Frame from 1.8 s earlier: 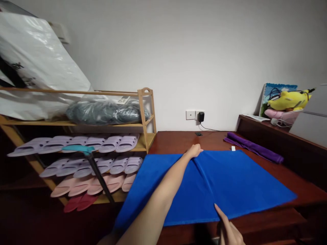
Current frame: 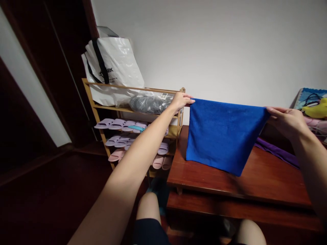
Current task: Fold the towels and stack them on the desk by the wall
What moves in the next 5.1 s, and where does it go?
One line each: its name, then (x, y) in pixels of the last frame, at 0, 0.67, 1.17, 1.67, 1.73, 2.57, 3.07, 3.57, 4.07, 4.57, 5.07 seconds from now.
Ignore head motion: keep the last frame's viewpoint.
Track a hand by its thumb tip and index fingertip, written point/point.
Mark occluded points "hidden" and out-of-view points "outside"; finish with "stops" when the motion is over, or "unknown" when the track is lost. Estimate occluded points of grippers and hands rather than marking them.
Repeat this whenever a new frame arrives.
blue towel: (222, 135) (221, 134) (227, 153) (222, 177) (217, 175) (205, 169) (202, 168) (207, 170) (207, 165) (207, 164) (206, 162)
left hand: (194, 102)/(194, 100) (192, 101)/(189, 102) (179, 111)/(175, 111) (178, 128)/(175, 130) (179, 128)/(175, 131) (186, 134)/(185, 135) (202, 146)/(201, 141) (196, 151)/(194, 144) (201, 176)/(202, 164) (199, 180)/(201, 167) (197, 176)/(199, 165)
right hand: (266, 108)/(265, 108) (271, 113)/(271, 114) unknown

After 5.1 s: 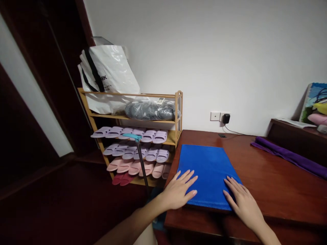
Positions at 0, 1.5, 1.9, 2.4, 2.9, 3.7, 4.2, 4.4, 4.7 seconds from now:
blue towel: (207, 174) (204, 171) (205, 175) (203, 166) (201, 159) (201, 153) (198, 143) stops
left hand: (196, 192)/(199, 177) (202, 181)/(202, 168) (195, 192)/(200, 176) (199, 195)/(202, 178) (193, 184)/(194, 169) (186, 175)/(183, 165) (187, 161)/(184, 153) stops
right hand: (224, 194)/(224, 180) (216, 184)/(221, 171) (224, 204)/(228, 185) (221, 200)/(221, 188) (230, 188)/(225, 178) (216, 180)/(219, 169) unknown

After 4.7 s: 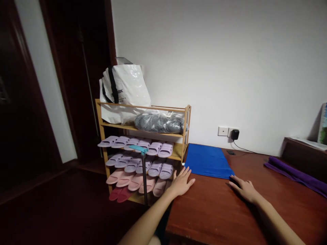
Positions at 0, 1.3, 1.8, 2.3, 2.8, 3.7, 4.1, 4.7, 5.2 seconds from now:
purple towel: (296, 175) (296, 175) (296, 175) (312, 188) (306, 195) (244, 216) (238, 214) (242, 221) (249, 226)
left hand: (194, 180)/(192, 170) (192, 177)/(191, 166) (192, 176)/(190, 166) (191, 176)/(189, 166) (191, 176)/(190, 166) (222, 210)/(231, 205) (206, 209)/(216, 204) (207, 218)/(217, 213) (206, 222)/(221, 216)

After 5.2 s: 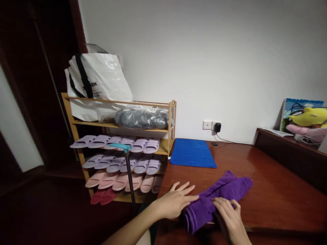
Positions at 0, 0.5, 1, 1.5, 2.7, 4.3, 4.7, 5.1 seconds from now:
purple towel: (217, 199) (217, 203) (220, 198) (229, 205) (204, 209) (215, 208) (206, 210) (210, 208)
left hand: (188, 206)/(201, 198) (206, 202)/(210, 197) (217, 197)/(219, 184) (221, 205)/(222, 191) (205, 207)/(200, 191) (195, 213)/(196, 194) (177, 216)/(181, 194) (177, 216)/(181, 194)
right hand: (217, 213)/(212, 204) (238, 216)/(221, 198) (223, 204)/(219, 194) (249, 210)/(250, 206) (216, 199)/(215, 191) (255, 214)/(250, 202) (239, 211)/(235, 198) (257, 204)/(247, 186)

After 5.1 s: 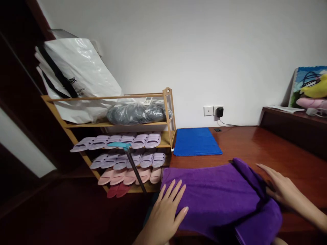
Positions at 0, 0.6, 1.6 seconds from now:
purple towel: (220, 199) (223, 196) (229, 198)
left hand: (186, 208)/(188, 186) (186, 208)/(188, 186) (193, 191)/(189, 176)
right hand: (267, 186)/(256, 169) (281, 203)/(277, 188) (283, 174)/(274, 162)

